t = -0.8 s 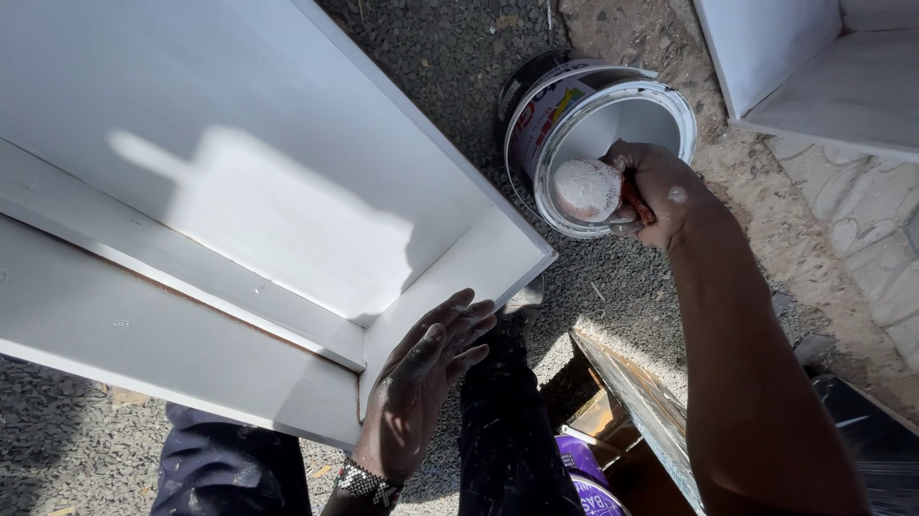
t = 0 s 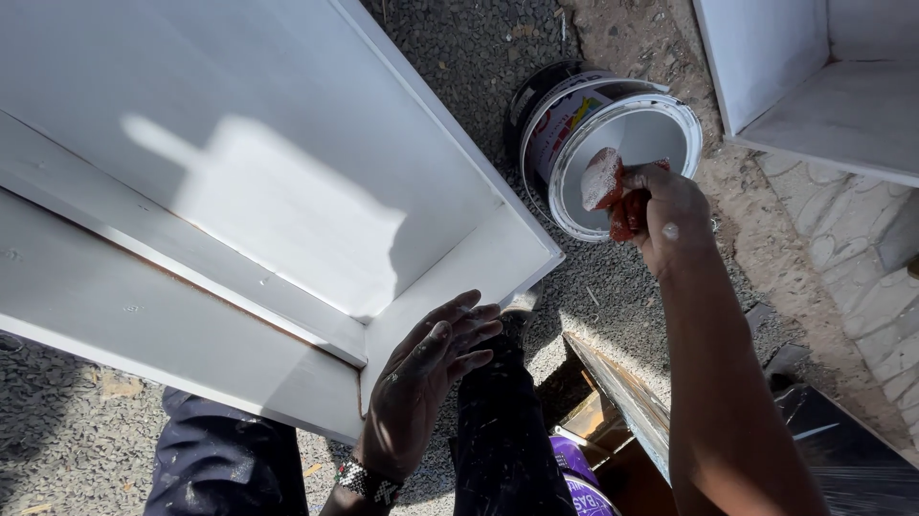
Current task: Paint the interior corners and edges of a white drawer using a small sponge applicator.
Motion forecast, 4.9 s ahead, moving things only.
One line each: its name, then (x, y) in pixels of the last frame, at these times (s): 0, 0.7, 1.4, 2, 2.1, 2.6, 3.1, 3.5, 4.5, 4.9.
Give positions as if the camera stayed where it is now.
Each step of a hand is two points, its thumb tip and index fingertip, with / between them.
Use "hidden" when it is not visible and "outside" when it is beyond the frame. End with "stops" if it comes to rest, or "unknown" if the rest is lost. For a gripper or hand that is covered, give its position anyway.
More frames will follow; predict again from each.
paint-soaked orange sponge applicator: (609, 186) (585, 185) (583, 151) (590, 191) (598, 197) (594, 253) (386, 376) (359, 397) (358, 389) (349, 401)
left hand: (442, 329)/(479, 295) (452, 330)/(488, 298) (454, 322)/(489, 291) (436, 317)/(474, 287) (425, 315)/(465, 287) (334, 291)/(384, 290) (215, 339)/(256, 330) (172, 349)/(213, 330) (96, 336)/(149, 311) (88, 336)/(131, 314)
right hand: (629, 181)/(627, 181) (589, 187)/(582, 191) (573, 167)/(563, 146) (610, 181)/(606, 179) (609, 174)/(616, 178) (603, 238)/(575, 222) (388, 369)/(390, 369) (363, 390)/(362, 394) (358, 385)/(366, 393) (360, 378)/(360, 385)

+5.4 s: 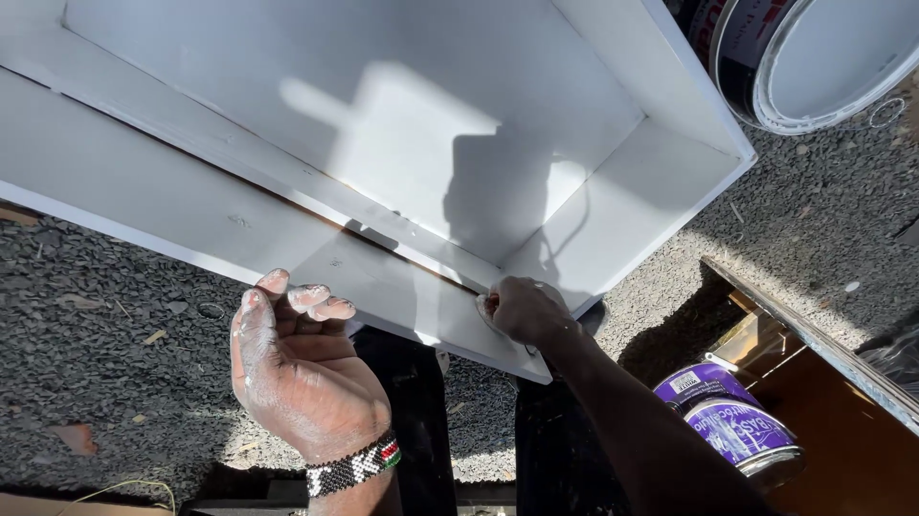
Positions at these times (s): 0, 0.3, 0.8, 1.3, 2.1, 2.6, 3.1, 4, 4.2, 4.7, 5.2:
paint-soaked orange sponge applicator: (490, 307) (382, 255) (506, 320) (528, 335) (565, 363) (646, 292) (576, 381) (550, 340) (528, 307) (535, 315) (549, 345)
left hand: (256, 304)/(280, 285) (187, 317)/(218, 294) (214, 314)/(240, 291) (371, 324)/(387, 318) (530, 304)/(541, 321) (508, 308)/(519, 311) (512, 304)/(521, 307) (573, 346)/(575, 355) (589, 338)/(586, 367) (625, 323)/(615, 333) (633, 321)/(626, 339)
right hand: (498, 307)/(491, 319) (391, 230)/(404, 240) (504, 319)/(511, 324) (413, 306)/(432, 312) (565, 367)/(565, 373) (643, 305)/(639, 288) (601, 392)/(563, 387) (546, 350)/(544, 337) (522, 313)/(518, 314) (528, 320)/(527, 314) (546, 345)/(548, 331)

